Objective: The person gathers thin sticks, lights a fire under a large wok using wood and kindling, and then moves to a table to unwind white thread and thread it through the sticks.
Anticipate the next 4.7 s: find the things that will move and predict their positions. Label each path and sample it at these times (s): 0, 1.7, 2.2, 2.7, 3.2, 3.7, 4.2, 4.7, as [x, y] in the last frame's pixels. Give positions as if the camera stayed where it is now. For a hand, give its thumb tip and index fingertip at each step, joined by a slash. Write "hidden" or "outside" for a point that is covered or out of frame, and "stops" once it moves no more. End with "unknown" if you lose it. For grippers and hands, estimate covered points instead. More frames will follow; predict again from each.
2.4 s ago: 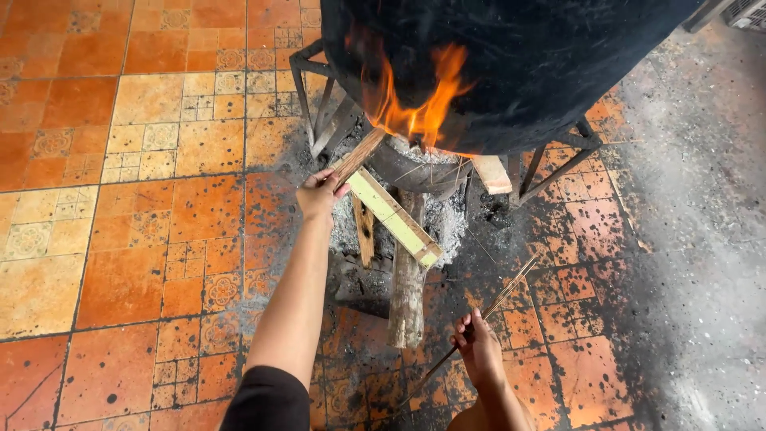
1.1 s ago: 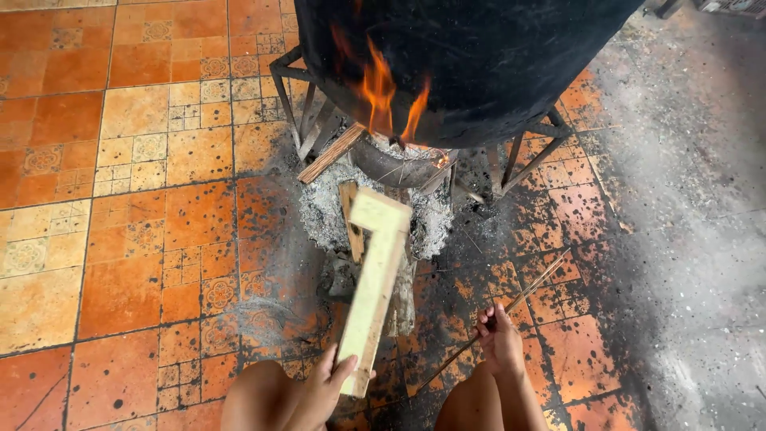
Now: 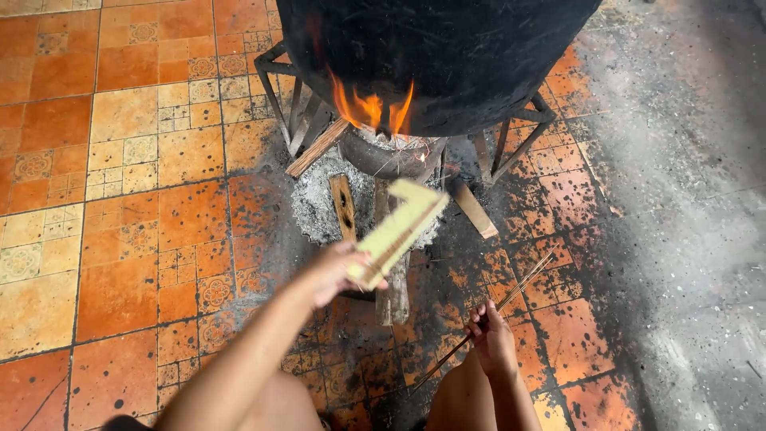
bunch of thin sticks: [488, 316] [447, 325] stops
pale green L-shaped board: [397, 233] [422, 288] [404, 298] [390, 305] [355, 287] [331, 296] [329, 298] [345, 293]
short flat plank with charred tip: [474, 210] [474, 210] [473, 201] [501, 229] [437, 172] [406, 160] [431, 170] [452, 161]
left hand: [373, 260]/[376, 256] [383, 316]/[383, 300] unknown
right hand: [492, 302]/[481, 314] [460, 314]/[475, 298] [480, 229]/[497, 221] [509, 278]/[507, 277] [459, 215]/[457, 212] [424, 185]/[425, 181] [459, 198]/[457, 196] [474, 177]/[475, 181]

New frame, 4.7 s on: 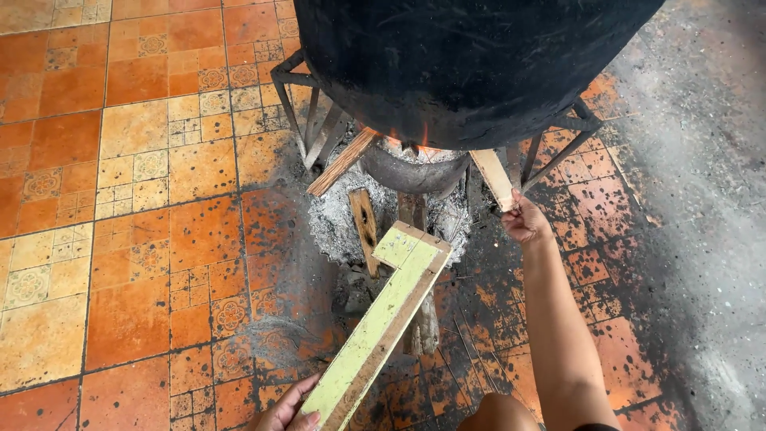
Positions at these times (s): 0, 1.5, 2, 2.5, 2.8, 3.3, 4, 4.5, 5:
bunch of thin sticks: [473, 347] [473, 347] [473, 347] [473, 347] [473, 347] [473, 347] [518, 403] [501, 404] [536, 330]
pale green L-shaped board: [377, 329] [382, 286] [399, 265] [364, 241] [361, 232] [340, 251] [357, 230] [354, 230] [342, 263]
short flat plank with charred tip: [492, 176] [492, 154] stops
left hand: [318, 406]/[321, 374] [354, 361]/[342, 330] [374, 348]/[361, 314] [385, 298]/[363, 289] [389, 293]/[373, 282] [378, 312]/[359, 301] [384, 277]/[371, 270] [377, 274]/[362, 269] [363, 309]/[348, 302]

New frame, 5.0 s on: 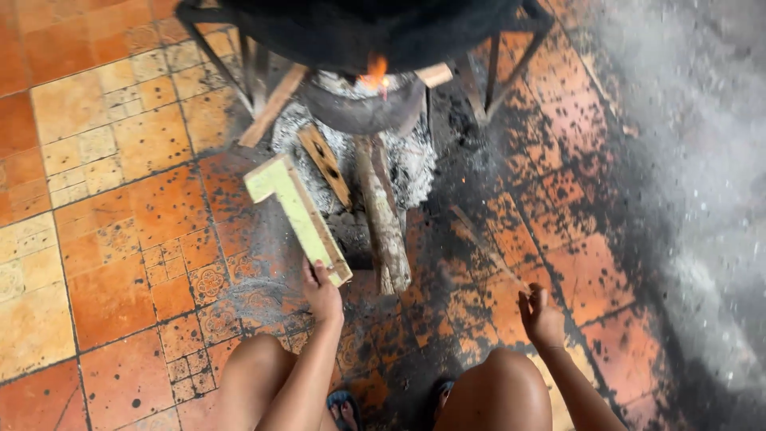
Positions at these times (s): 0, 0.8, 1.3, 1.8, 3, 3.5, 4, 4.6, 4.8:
bunch of thin sticks: [497, 257] [458, 155] [233, 311] hidden hidden outside outside outside outside
pale green L-shaped board: [302, 218] [308, 194] [308, 194] [308, 194] hidden hidden hidden hidden hidden
left hand: [320, 259]/[308, 255] [310, 238]/[300, 229] outside unknown
right hand: [521, 297]/[530, 291] [437, 217]/[428, 242] outside unknown

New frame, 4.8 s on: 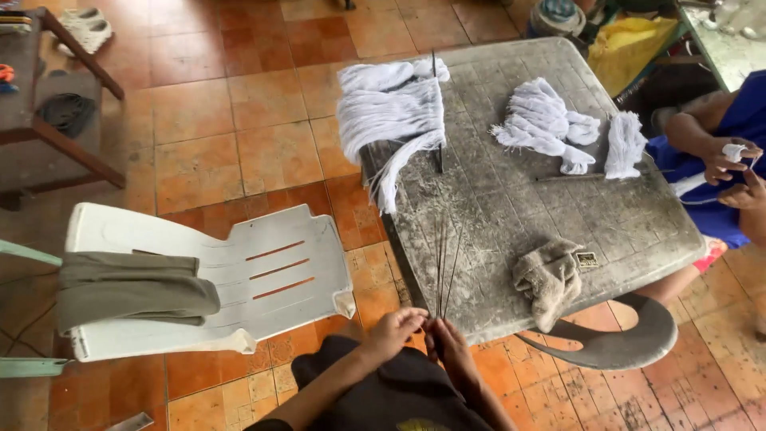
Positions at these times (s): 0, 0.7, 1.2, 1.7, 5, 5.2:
bunch of thin sticks: [443, 273] [461, 268] [454, 255] stops
left hand: [420, 318]/[427, 313] [437, 304]/[438, 304] [350, 260]/[353, 260] [244, 206]/[247, 215] outside outside
right hand: [437, 320]/[422, 328] [455, 298]/[446, 297] [481, 292]/[487, 284] [418, 238]/[439, 217] unknown

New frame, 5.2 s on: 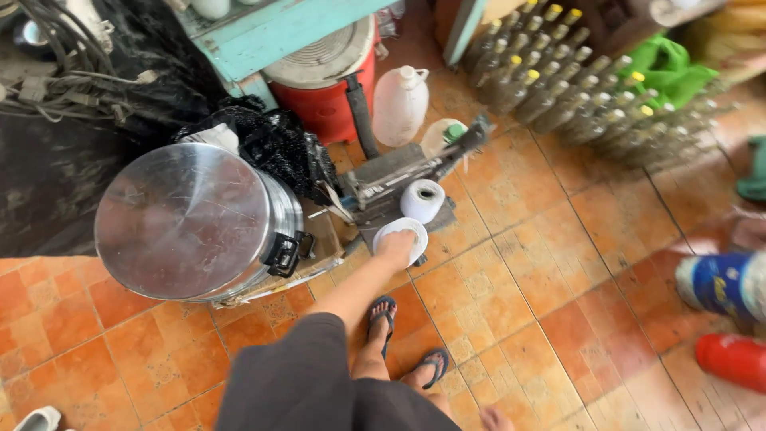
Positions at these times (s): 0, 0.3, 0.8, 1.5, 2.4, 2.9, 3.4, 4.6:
cone of white thread: [401, 242] [498, 386] outside outside outside outside outside outside
left hand: [406, 253]/[410, 241] [452, 350]/[444, 344] outside outside outside outside outside outside
right hand: [480, 412]/[481, 409] outside outside outside outside outside outside outside

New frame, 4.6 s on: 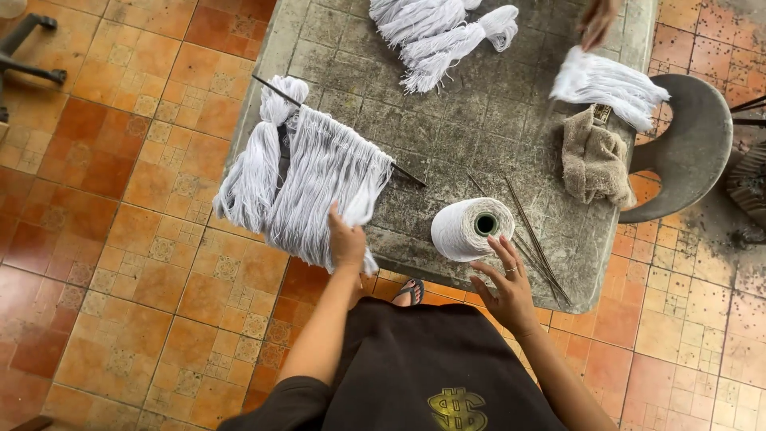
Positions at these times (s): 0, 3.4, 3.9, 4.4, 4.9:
cone of white thread: [472, 229] [479, 185] [452, 186] [450, 178] [436, 166]
left hand: [354, 230]/[338, 203] [477, 221]/[466, 198] [461, 210]/[442, 190] [460, 197]/[447, 178] [454, 168]/[434, 147]

